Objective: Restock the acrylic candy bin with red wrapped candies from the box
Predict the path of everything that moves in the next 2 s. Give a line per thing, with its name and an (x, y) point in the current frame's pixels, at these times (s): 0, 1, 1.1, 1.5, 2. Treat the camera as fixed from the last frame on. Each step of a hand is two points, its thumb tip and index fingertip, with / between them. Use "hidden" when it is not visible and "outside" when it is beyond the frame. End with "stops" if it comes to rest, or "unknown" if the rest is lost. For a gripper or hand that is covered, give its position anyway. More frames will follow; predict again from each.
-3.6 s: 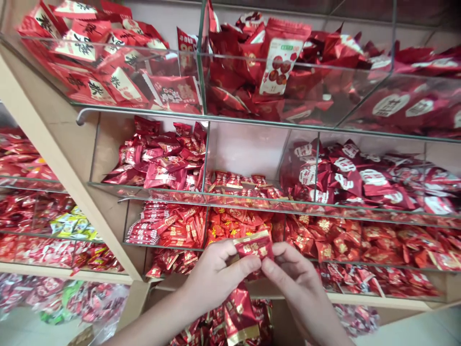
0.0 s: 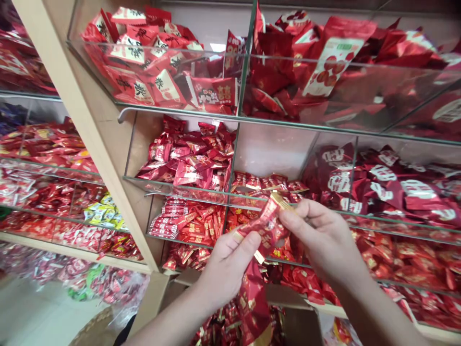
bunch of red wrapped candies: (252, 303) (227, 303) (226, 303) (228, 304) (230, 278)
red candy with gold edges: (269, 225) (239, 186) (238, 187) (240, 186) hidden
right hand: (280, 214)/(292, 228) (237, 201)/(238, 193) (236, 201)/(236, 193) (242, 188)/(234, 186) (263, 168)/(257, 175)

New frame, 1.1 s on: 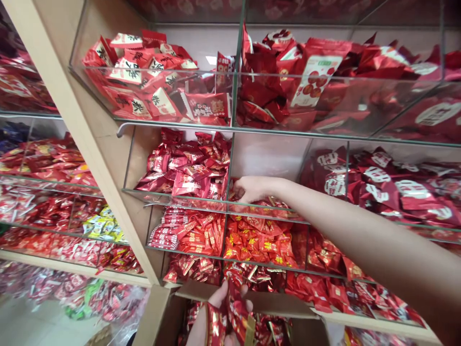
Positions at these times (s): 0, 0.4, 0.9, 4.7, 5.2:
bunch of red wrapped candies: (229, 317) (231, 318) (232, 290) hidden hidden
left hand: (234, 278)/(248, 291) (233, 278)/(250, 293) (243, 264)/(240, 257) unknown
right hand: (236, 209)/(236, 200) (240, 196)/(233, 194) (260, 176)/(255, 183) unknown

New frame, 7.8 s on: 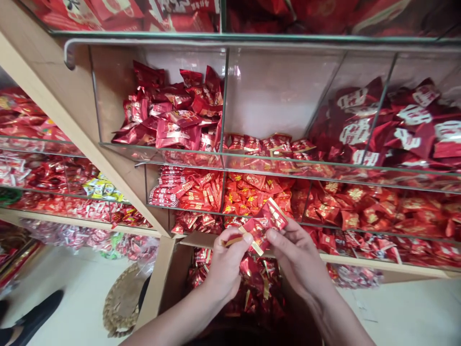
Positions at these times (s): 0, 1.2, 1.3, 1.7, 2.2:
bunch of red wrapped candies: (246, 258) hidden hidden hidden (214, 249)
red candy with gold edges: (265, 225) (234, 142) (236, 142) (238, 142) hidden
right hand: (270, 234)/(272, 225) (238, 155)/(237, 149) (246, 149)/(244, 146) (251, 164)/(258, 157) (265, 130)/(268, 124)

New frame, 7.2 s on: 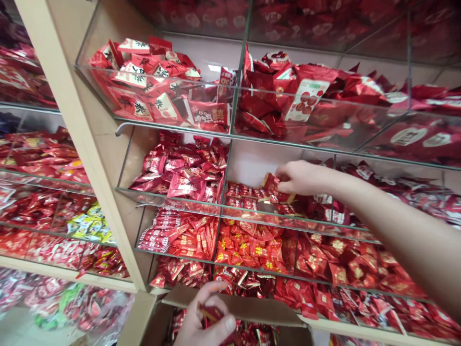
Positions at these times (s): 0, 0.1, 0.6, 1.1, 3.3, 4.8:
bunch of red wrapped candies: hidden (216, 308) (231, 323) (235, 343) (215, 319) (223, 325)
red candy with gold edges: (276, 185) (274, 179) (240, 264) (262, 283) hidden hidden
right hand: (278, 190)/(279, 189) (278, 187)/(274, 186) (259, 298)/(240, 277) (274, 309)/(269, 272) unknown

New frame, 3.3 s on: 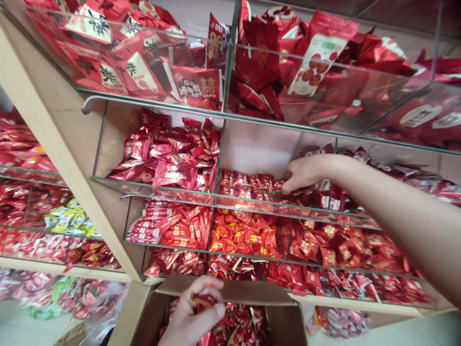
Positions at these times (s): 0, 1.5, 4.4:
bunch of red wrapped candies: (207, 312) (216, 319) (221, 302)
left hand: (226, 303)/(223, 290) (227, 265)/(229, 268) (217, 279)/(209, 282)

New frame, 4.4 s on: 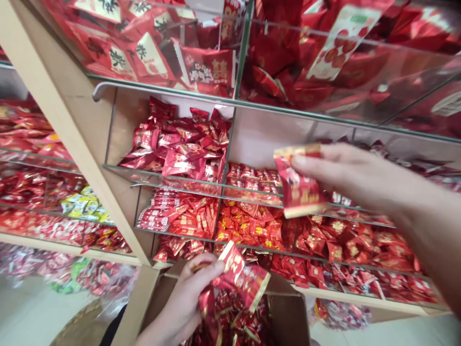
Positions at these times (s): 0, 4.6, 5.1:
bunch of red wrapped candies: (227, 286) hidden (241, 299)

